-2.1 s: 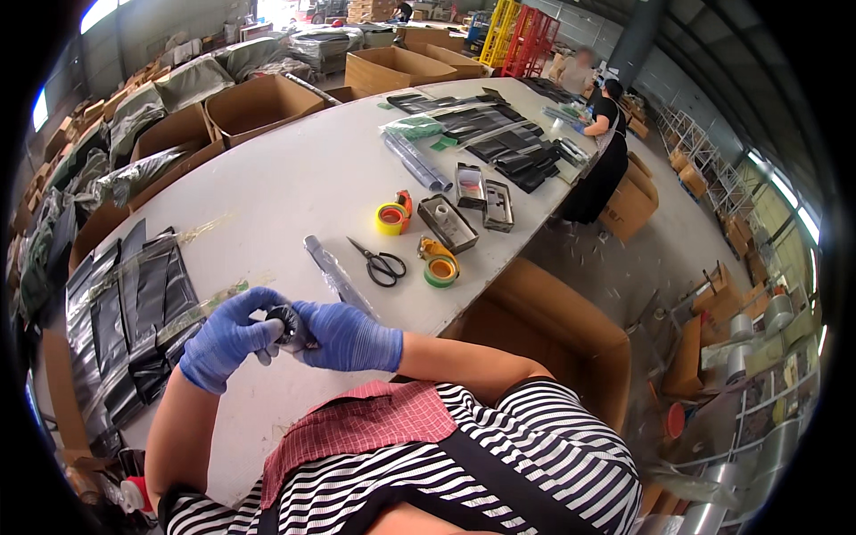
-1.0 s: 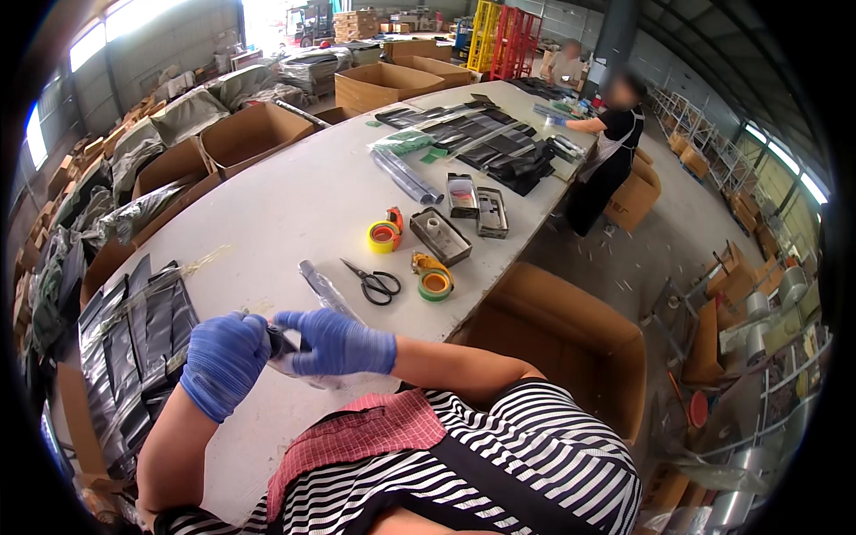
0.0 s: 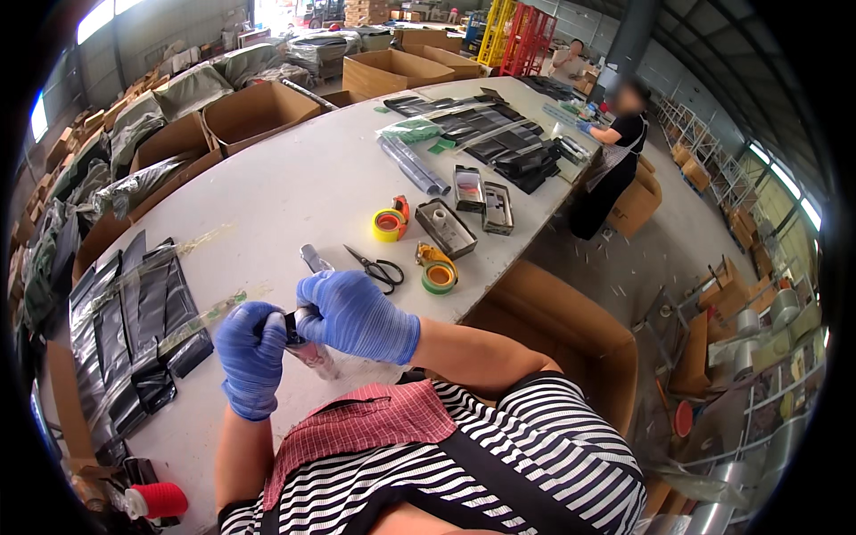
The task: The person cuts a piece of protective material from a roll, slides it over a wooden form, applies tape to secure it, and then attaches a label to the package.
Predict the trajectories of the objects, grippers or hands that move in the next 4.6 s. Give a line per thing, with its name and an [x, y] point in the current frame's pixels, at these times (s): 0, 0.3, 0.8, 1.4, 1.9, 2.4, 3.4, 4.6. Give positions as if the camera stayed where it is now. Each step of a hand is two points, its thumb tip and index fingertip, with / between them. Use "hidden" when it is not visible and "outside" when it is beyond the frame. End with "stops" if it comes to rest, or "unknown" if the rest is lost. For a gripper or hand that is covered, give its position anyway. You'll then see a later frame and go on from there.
rolled gray and black mat: [302, 341] [301, 344] [299, 354] [302, 347] [304, 344] [290, 320] [307, 302] [347, 302]
clear plastic sleeve: [313, 354] [313, 357] [313, 364] [314, 358] [316, 354] [295, 335] [316, 334] [341, 330]
left hand: [275, 315]/[279, 318] [277, 321]/[279, 325] [280, 334]/[277, 337] [284, 324]/[284, 329] [289, 319]/[288, 325] [264, 277]/[276, 277] [319, 305]/[323, 278] [328, 362]/[325, 352]
right hand: [304, 315]/[313, 309] [302, 315]/[299, 308] [312, 333]/[303, 325] [307, 326]/[301, 323] [312, 322]/[306, 313] [325, 325]/[323, 321] [338, 292]/[331, 281] [333, 284]/[336, 267]

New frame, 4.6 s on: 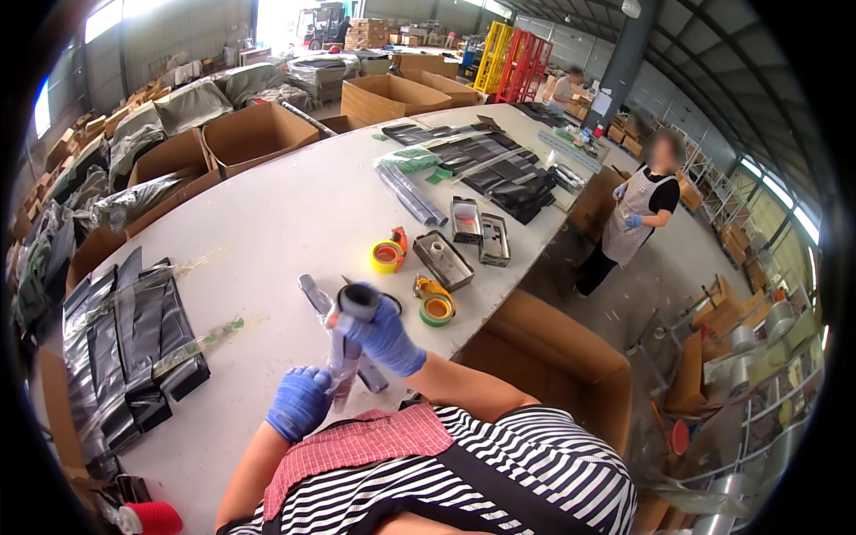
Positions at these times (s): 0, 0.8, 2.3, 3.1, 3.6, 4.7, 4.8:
rolled gray and black mat: [349, 337] [383, 306] [316, 309] [311, 302] [294, 322] [266, 379] [266, 379]
clear plastic sleeve: [342, 364] [264, 397] [340, 405] [263, 394] [189, 381] [212, 396] [225, 415]
strip of clear tape: hidden [395, 275] [297, 304] [304, 288] [344, 337] hidden hidden
left hand: [329, 394]/[325, 384] [236, 386]/[243, 380] [319, 375]/[329, 368] [319, 370]/[309, 354] [256, 416]/[236, 383] [203, 374]/[200, 381] [205, 380]/[205, 369]
right hand: [336, 321]/[339, 303] [462, 193]/[442, 209] [326, 292]/[325, 294] [323, 303]/[320, 301] [373, 315]/[375, 315] [431, 265]/[428, 270] [369, 327]/[364, 328]

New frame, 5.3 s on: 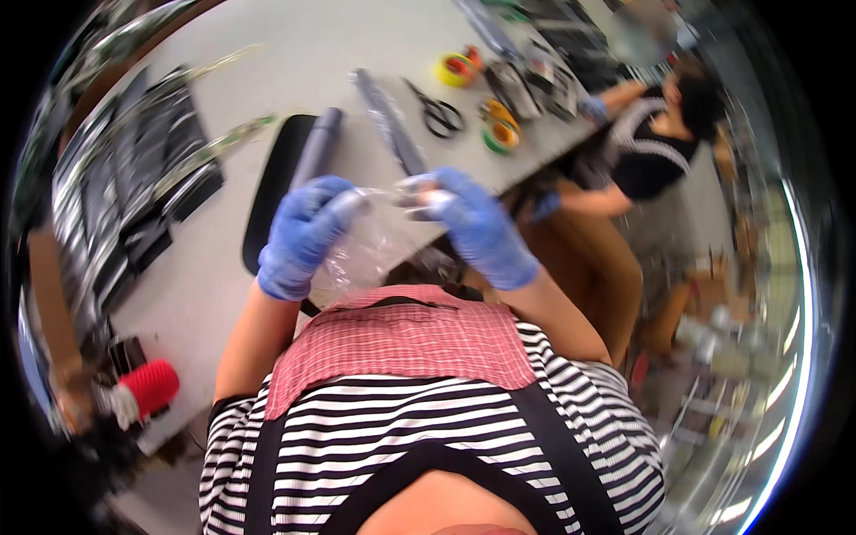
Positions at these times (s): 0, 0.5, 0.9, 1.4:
clear plastic sleeve: [361, 243] [455, 302] [486, 352] [362, 443]
left hand: [365, 209]/[370, 212] [461, 322]/[464, 280] [488, 354]/[486, 333] [357, 449]/[347, 440]
right hand: [427, 206]/[407, 194] [458, 292]/[442, 280] [485, 335]/[454, 337] [370, 432]/[356, 432]

